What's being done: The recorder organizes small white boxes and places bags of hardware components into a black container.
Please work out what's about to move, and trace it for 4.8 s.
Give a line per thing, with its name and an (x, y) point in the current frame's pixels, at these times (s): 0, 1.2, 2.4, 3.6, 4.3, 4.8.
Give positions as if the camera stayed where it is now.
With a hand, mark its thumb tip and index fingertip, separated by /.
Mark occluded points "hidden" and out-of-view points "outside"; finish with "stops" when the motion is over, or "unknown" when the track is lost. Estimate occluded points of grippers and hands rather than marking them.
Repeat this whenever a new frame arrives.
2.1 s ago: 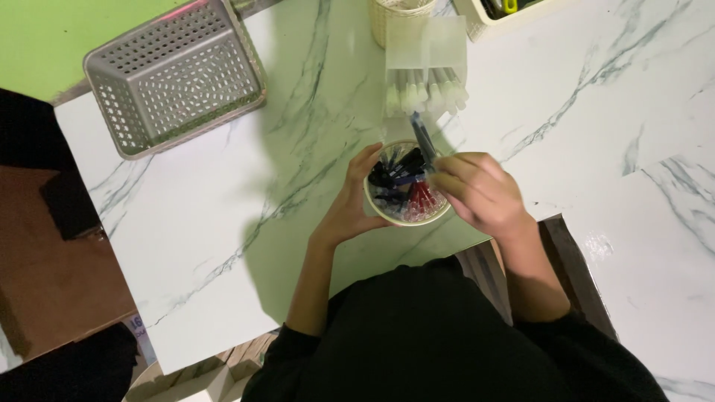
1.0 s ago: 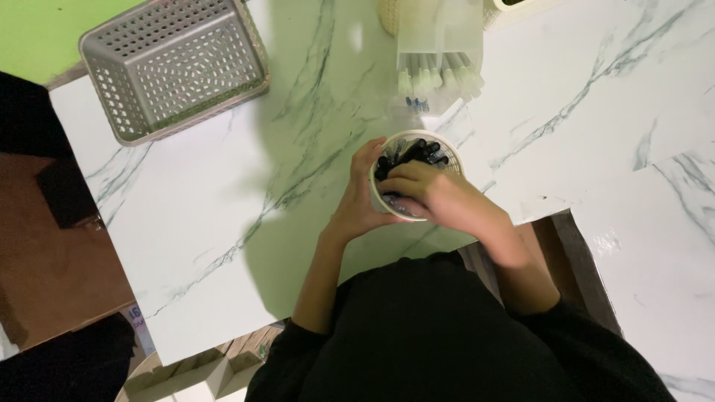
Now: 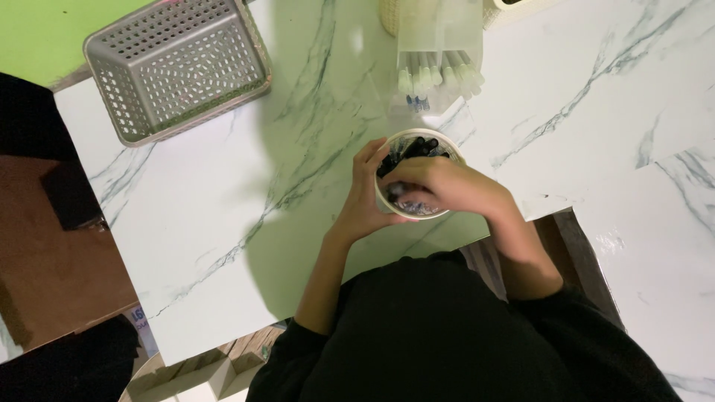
blue pen: (398, 190) (414, 104) (414, 102) hidden hidden hidden
pair of blue pens: hidden hidden hidden (434, 147) (421, 147) (416, 128)
right hand: (405, 203)/(388, 184) (422, 131)/(416, 113) (386, 170)/(392, 144) (452, 189)/(454, 179) (452, 206)/(423, 196) (447, 183)/(420, 179)

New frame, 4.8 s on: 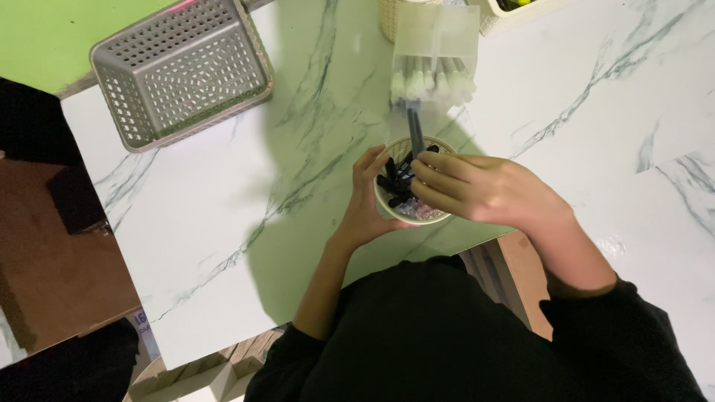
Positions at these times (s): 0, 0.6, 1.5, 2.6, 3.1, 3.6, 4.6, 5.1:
pair of blue pens: (416, 131) (404, 104) (411, 109) (421, 109) (421, 109) hidden hidden hidden
blue pen: hidden hidden hidden hidden (418, 180) (437, 164) (418, 113) (418, 112)
right hand: (446, 186)/(419, 181) (420, 139)/(403, 120) (432, 135)/(419, 115) (438, 193)/(422, 178) (420, 186)/(414, 171) (485, 192)/(470, 171) (438, 144)/(423, 116) (446, 164)/(433, 146)

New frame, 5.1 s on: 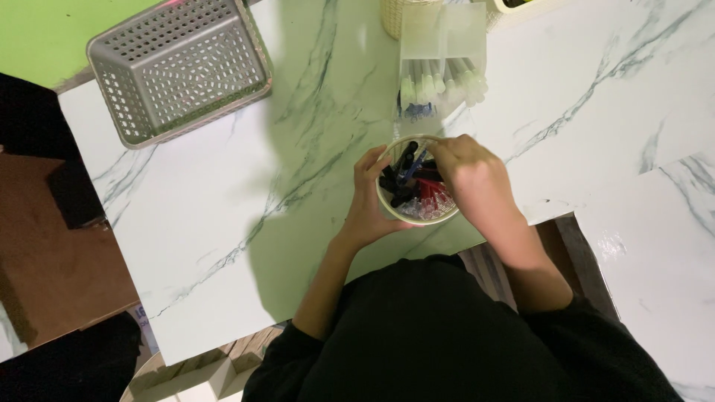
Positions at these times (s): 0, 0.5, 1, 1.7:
right hand: (447, 162)/(434, 144) (446, 173)/(436, 150) (423, 206)/(418, 194) (408, 215)/(407, 207)

